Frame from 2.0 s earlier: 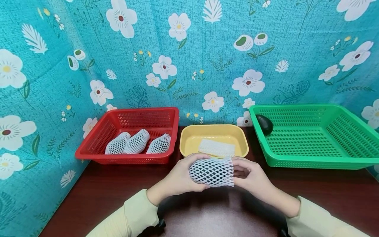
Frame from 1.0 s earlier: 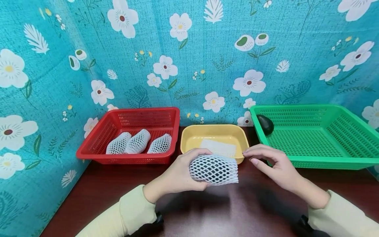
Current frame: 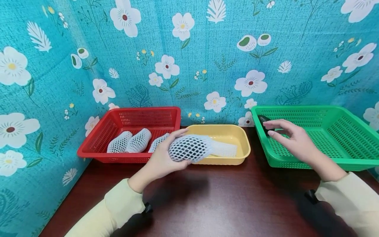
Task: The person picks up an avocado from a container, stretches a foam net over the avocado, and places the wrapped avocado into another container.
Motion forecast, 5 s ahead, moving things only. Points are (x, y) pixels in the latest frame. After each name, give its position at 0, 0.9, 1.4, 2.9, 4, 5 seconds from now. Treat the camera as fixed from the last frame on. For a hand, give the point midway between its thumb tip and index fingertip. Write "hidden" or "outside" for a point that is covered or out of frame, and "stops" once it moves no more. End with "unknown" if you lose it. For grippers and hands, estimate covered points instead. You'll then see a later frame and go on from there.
avocado wrapped in white foam net: (190, 149) (138, 123) (116, 123) (106, 131) stops
dark green avocado: (266, 124) (266, 124) (266, 124) (266, 124) (264, 125) (266, 133)
left hand: (193, 147) (138, 123) (115, 120) (105, 129) (103, 132) (102, 132)
right hand: (270, 128) (274, 119) (276, 112) (271, 125) (269, 126) (269, 134)

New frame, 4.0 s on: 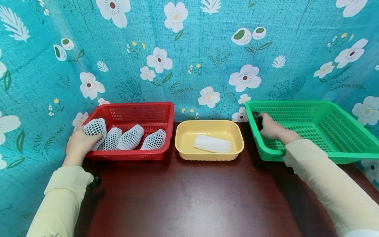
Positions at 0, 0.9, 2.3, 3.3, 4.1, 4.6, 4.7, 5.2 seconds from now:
dark green avocado: (258, 120) (260, 129) (266, 134) (276, 133) (280, 136) (276, 134) (276, 134) (266, 140)
left hand: (92, 129) (90, 129) (92, 128) (93, 119) (119, 119) (135, 120) (138, 120) (155, 123)
right hand: (263, 122) (263, 130) (268, 134) (275, 134) (277, 135) (273, 134) (272, 134) (263, 139)

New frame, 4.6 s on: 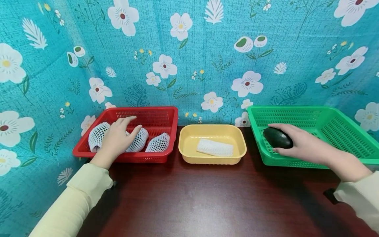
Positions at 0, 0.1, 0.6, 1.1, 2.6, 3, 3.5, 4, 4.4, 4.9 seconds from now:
dark green avocado: (278, 138) (277, 138) (268, 144) (256, 159) (223, 187) stops
white foam net sleeve: (215, 147) (215, 147) (215, 147) (215, 147) (215, 147) (218, 148) (218, 148) (218, 148) (220, 142) (218, 138)
left hand: (141, 123) (143, 123) (160, 126) (175, 129) (217, 139) (217, 143) (215, 146) (214, 146) (215, 141) (214, 137)
right hand: (274, 138) (274, 138) (264, 143) (251, 158) (221, 185) (218, 187) (217, 185) (217, 187) (217, 184) (222, 177)

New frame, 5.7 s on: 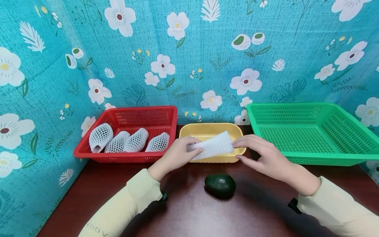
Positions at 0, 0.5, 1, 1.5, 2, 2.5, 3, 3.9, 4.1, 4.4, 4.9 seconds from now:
white foam net sleeve: (212, 146) (209, 154) (207, 161) (206, 165) (206, 168) (204, 170) (201, 170) (186, 164) (182, 163) (182, 165) (184, 168)
left hand: (206, 149) (204, 157) (212, 159) (209, 158) (209, 165) (206, 166) (204, 165) (189, 169) (185, 169) stops
right hand: (238, 153) (230, 159) (221, 166) (226, 168) (225, 169) (228, 172) (224, 174) (224, 172) (223, 178) (221, 184) (225, 183)

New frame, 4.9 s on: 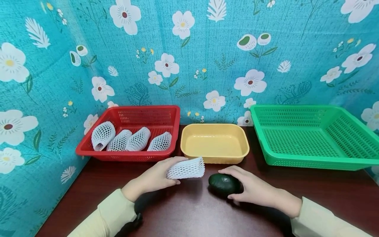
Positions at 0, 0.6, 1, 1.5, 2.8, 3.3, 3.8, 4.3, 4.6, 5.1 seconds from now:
dark green avocado: (225, 185) (231, 170) (231, 168) (230, 165) (215, 169) (213, 168) (212, 166) (209, 167) (209, 168) (205, 167)
white foam net sleeve: (186, 169) (189, 169) (193, 168) (198, 166) (210, 169) (212, 168) (209, 166) (212, 167) (212, 168) (208, 167)
left hand: (187, 172) (188, 171) (191, 171) (196, 168) (214, 169) (217, 168) (211, 165) (213, 166) (213, 168) (209, 168)
right hand: (227, 184) (235, 172) (234, 170) (232, 167) (229, 169) (228, 168) (230, 165) (228, 168) stops

